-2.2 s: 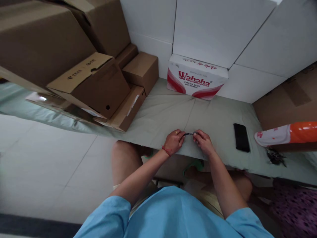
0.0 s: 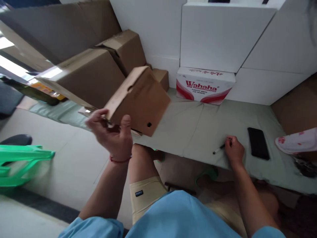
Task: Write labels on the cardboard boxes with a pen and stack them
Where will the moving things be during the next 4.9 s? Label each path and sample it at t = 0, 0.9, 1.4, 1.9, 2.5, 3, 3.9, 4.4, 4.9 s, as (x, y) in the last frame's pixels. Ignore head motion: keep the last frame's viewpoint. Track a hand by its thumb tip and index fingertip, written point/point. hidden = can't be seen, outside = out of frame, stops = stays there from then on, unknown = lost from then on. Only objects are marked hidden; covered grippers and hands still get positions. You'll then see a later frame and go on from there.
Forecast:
black and white marker pen: (219, 149) (225, 146) (229, 144) stops
flat brown box with black logo: (139, 102) (204, 140) (205, 143) (201, 140) (189, 138) (190, 138) (194, 143) (191, 166) (197, 160)
left hand: (131, 117)/(111, 109) (194, 155)/(190, 162) (185, 128)/(186, 126) (182, 149)/(179, 143) (195, 138)/(198, 132) (200, 141)/(200, 129) (163, 130)/(168, 136) (175, 147)/(176, 145) (166, 136)/(178, 138)
right hand: (227, 139)/(226, 138) (227, 139)/(225, 139) (234, 157)/(230, 155) (221, 137)/(220, 133) (208, 143)/(204, 141) (208, 143)/(204, 141) (225, 147)/(215, 145) (213, 151)/(204, 149) (226, 148)/(216, 143)

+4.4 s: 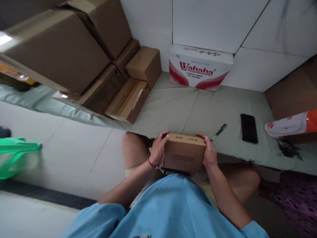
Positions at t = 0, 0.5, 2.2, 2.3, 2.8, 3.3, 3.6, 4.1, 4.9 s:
flat brown box with black logo: (184, 152) (190, 146) (184, 128) (182, 125) (187, 135) (187, 133) (188, 132) (194, 131) (187, 126)
left hand: (168, 134)/(170, 133) (158, 122)/(171, 125) unknown
right hand: (206, 137)/(198, 135) (218, 133)/(209, 129) (204, 137)/(206, 125) (203, 137)/(205, 125) (211, 131)/(203, 130) (209, 133)/(203, 133) (208, 134)/(206, 130) (206, 142)/(210, 130) (223, 137)/(220, 129)

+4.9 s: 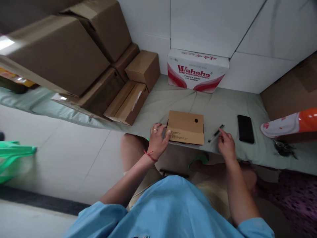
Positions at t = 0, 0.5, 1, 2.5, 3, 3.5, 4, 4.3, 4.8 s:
black and white marker pen: (216, 134) (216, 133) (225, 113) (204, 126) (198, 124) (202, 128) (205, 128) (203, 126) (202, 127)
small marker cap: hidden hidden (218, 108) (185, 116) (186, 117) (186, 117) (186, 117) (186, 117) (188, 120)
left hand: (169, 130)/(167, 128) (184, 129)/(187, 121) (193, 118)/(193, 124) (187, 117)/(187, 119) (188, 118)/(188, 120) (188, 118)/(188, 120) (188, 118)/(188, 120) (188, 118)/(189, 119) (188, 121)/(192, 121)
right hand: (220, 138)/(218, 130) (220, 135)/(219, 134) (207, 116)/(206, 114) (203, 122)/(201, 123) (198, 120)/(197, 123) (202, 125)/(199, 127) (206, 122)/(203, 123) (201, 120)/(199, 123) (198, 120)/(197, 122)

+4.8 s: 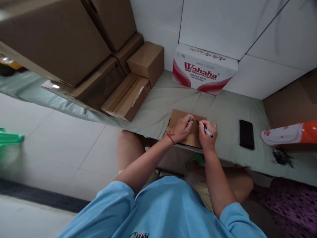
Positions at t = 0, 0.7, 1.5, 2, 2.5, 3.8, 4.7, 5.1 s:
black and white marker pen: (207, 131) (221, 136) stops
small marker cap: (191, 121) (192, 125) (194, 129) (194, 129) (191, 124) (188, 122) (162, 127) (160, 139)
black smartphone: (246, 134) (246, 134) (245, 133) (246, 135) (217, 140) (207, 136) (232, 143) (248, 149)
left hand: (191, 122)/(194, 122) (191, 130)/(197, 127) (191, 130)/(197, 128) (192, 129)/(196, 130) (191, 125)/(195, 125) (191, 121)/(192, 122) (171, 126)/(162, 130) (169, 142)/(160, 141)
right hand: (202, 122)/(200, 124) (232, 140)/(233, 131) (235, 136)/(251, 140) (236, 138)/(252, 137) (215, 143)/(217, 140) (195, 141)/(213, 136) (222, 143)/(237, 145) (237, 149)/(255, 153)

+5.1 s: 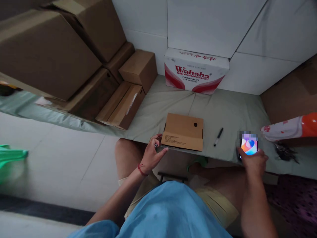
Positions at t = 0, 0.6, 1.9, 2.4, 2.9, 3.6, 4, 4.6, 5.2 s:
small marker cap: (156, 145) (159, 144) hidden hidden hidden hidden hidden (181, 145) (206, 154)
flat brown box with black logo: (183, 132) (189, 130) (262, 89) stops
left hand: (166, 147)/(157, 147) (167, 144)/(160, 146) (172, 132)/(172, 137) (172, 132)/(170, 137) (172, 131)/(171, 136) (172, 131)/(172, 135) (172, 131)/(172, 135) (182, 147)/(181, 142) (130, 120)/(117, 112)
right hand: (237, 147)/(256, 149) (195, 151)/(207, 133) (304, 67)/(297, 84) (281, 76)/(286, 86) (255, 111)/(264, 107) (238, 141)/(252, 146) (237, 141)/(250, 143) (201, 150)/(200, 146) (208, 148)/(206, 151)

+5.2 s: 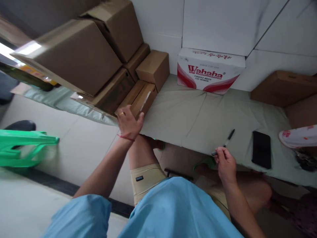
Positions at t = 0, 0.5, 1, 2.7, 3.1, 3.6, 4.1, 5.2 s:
small marker cap: (215, 154) (233, 162) (248, 164) hidden hidden hidden hidden hidden
long taped cardboard box: (138, 100) (142, 103) (190, 118) (194, 116) (195, 116) (200, 117) (207, 115) (186, 128)
left hand: (144, 115)/(133, 108) (147, 113)/(131, 105) (180, 134)/(185, 113) (171, 129)/(170, 116) (171, 133)/(171, 116) (172, 134)/(173, 118) (178, 135)/(180, 120) (159, 120)/(162, 120)
right hand: (218, 148)/(215, 151) (238, 156)/(236, 160) (252, 153)/(247, 163) (212, 127)/(213, 124) (213, 130)/(213, 127) (232, 129)/(221, 125) (240, 129)/(228, 123) (221, 140)/(216, 130)

